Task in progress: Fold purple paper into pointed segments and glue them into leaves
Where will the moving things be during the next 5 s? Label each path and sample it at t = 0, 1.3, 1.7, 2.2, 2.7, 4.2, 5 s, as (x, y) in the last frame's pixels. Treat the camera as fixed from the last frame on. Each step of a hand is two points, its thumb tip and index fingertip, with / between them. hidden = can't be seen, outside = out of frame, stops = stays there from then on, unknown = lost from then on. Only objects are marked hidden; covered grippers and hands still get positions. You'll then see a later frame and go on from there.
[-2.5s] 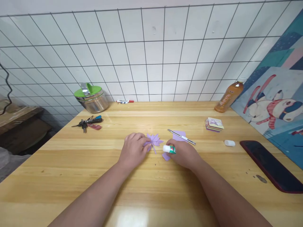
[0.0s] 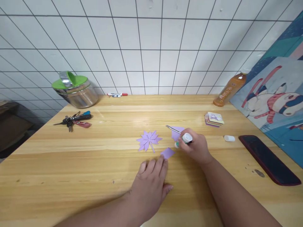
green and white glue stick: (184, 140) (176, 142) (190, 135) (175, 144) (177, 144) (179, 144) (174, 154)
small purple paper rectangle: (168, 153) (168, 153) (168, 153) (168, 153) (168, 153) (159, 139) (165, 164)
left hand: (173, 184)/(168, 161) (173, 184)/(168, 162) (176, 188)/(175, 167) (173, 181)/(170, 179) (175, 183)/(171, 182) (156, 149)/(159, 152) (158, 161)/(155, 158)
right hand: (180, 139)/(182, 139) (171, 141)/(173, 140) (184, 135)/(181, 133) (173, 145)/(172, 145) (175, 147)/(170, 141) (163, 144)/(167, 140) (167, 148)/(171, 155)

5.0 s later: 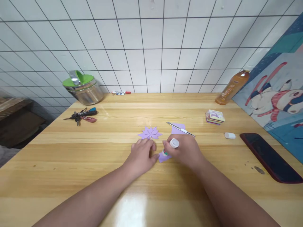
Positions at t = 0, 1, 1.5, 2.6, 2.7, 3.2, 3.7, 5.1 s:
green and white glue stick: (171, 146) (170, 150) (180, 143) (194, 119) (198, 114) (196, 120) stops
small purple paper rectangle: (164, 158) (162, 158) (166, 155) (166, 154) (166, 155) (168, 153) (165, 154) (150, 130)
left hand: (157, 154)/(155, 151) (157, 155)/(156, 151) (157, 155)/(156, 151) (163, 156)/(161, 148) (163, 165)/(161, 150) (160, 156)/(161, 160) (155, 148)/(157, 151) (139, 125)/(141, 126)
right hand: (166, 141)/(169, 148) (165, 149)/(170, 153) (174, 141)/(177, 146) (201, 115)/(197, 119) (198, 116)/(194, 117) (192, 124)/(195, 121) (180, 130)/(176, 120) (155, 128)/(155, 128)

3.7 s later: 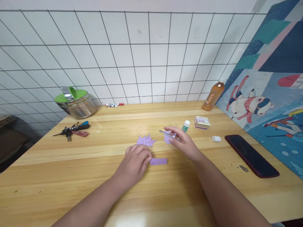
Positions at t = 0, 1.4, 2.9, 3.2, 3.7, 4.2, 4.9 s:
small purple paper rectangle: (159, 161) (143, 140) (145, 142) (147, 141) (146, 141) stops
left hand: (148, 157)/(151, 160) (133, 135)/(135, 136) (142, 146)/(143, 143) (142, 147)/(149, 144) (141, 152)/(150, 146) (143, 149)/(148, 147) (146, 158)/(147, 144)
right hand: (170, 138)/(166, 128) (148, 137)/(149, 138) (149, 141)/(149, 140) (150, 140)/(150, 141) (152, 143)/(145, 138) (149, 155)/(144, 140) (151, 150)/(148, 139)

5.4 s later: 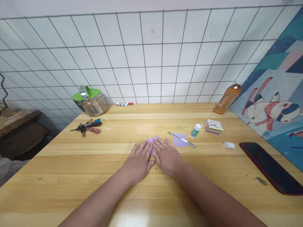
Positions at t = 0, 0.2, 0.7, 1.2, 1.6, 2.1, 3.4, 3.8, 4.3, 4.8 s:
folded purple paper leaf: (153, 146) (153, 146) (153, 146) (153, 146) (156, 143) (158, 133) (151, 141) (157, 148) (156, 155) (156, 159)
small purple paper rectangle: (153, 144) (153, 144) (153, 144) (153, 144) (155, 141) (159, 131) hidden (157, 145) (157, 153) (156, 157)
left hand: (154, 161)/(154, 146) (153, 158)/(154, 145) (144, 144)/(147, 134) (139, 139)/(141, 132) (128, 133)/(131, 129) (130, 134)/(134, 129) (137, 139)/(136, 132) (151, 151)/(152, 147) (156, 164)/(159, 152) (160, 165)/(158, 154)
right hand: (154, 153)/(152, 143) (156, 151)/(152, 141) (160, 149)/(161, 150) (164, 149)/(165, 148) (164, 146)/(166, 145) (163, 142)/(165, 147) (159, 147)/(158, 148) (169, 151)/(170, 152) (163, 149)/(157, 146) (164, 156)/(161, 153)

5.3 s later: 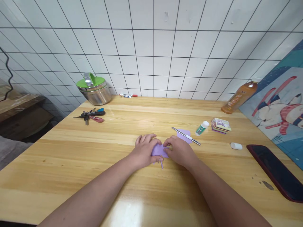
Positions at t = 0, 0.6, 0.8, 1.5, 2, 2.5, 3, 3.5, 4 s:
left hand: (162, 160)/(161, 145) (163, 160)/(162, 145) (163, 160)/(162, 145) (163, 159)/(162, 141) (163, 159)/(159, 134) (162, 158)/(157, 135) (162, 157)/(158, 135) (155, 145)/(155, 132) (158, 145)/(156, 144)
right hand: (166, 149)/(165, 146) (165, 147)/(165, 149) (164, 148)/(163, 149) (164, 147)/(164, 148) (163, 143)/(163, 145) (163, 142)/(163, 144) (165, 142)/(165, 143) (168, 140)/(168, 143) (166, 143)/(166, 144)

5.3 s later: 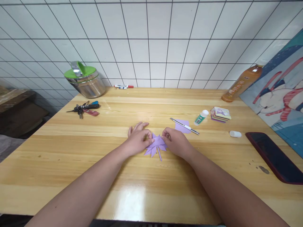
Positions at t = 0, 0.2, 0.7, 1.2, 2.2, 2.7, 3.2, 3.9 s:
folded purple paper leaf: (156, 146) (156, 146) (156, 146) (156, 146) (158, 143) (158, 143) (155, 145) (158, 123)
small purple paper rectangle: (158, 141) (158, 142) (158, 141) (158, 141) (160, 141) (159, 142) (156, 142) (158, 120)
left hand: (154, 139)/(151, 140) (153, 140)/(150, 142) (153, 141)/(154, 136) (156, 144)/(157, 144) (156, 154)/(160, 144) (163, 169)/(158, 144) (146, 138)/(157, 136) (119, 111)/(138, 111)
right hand: (164, 137)/(164, 138) (164, 138)/(164, 139) (164, 138)/(164, 139) (164, 138)/(164, 139) (167, 149)/(159, 140) (171, 155)/(161, 138) (161, 157)/(166, 155) (161, 138)/(164, 142)

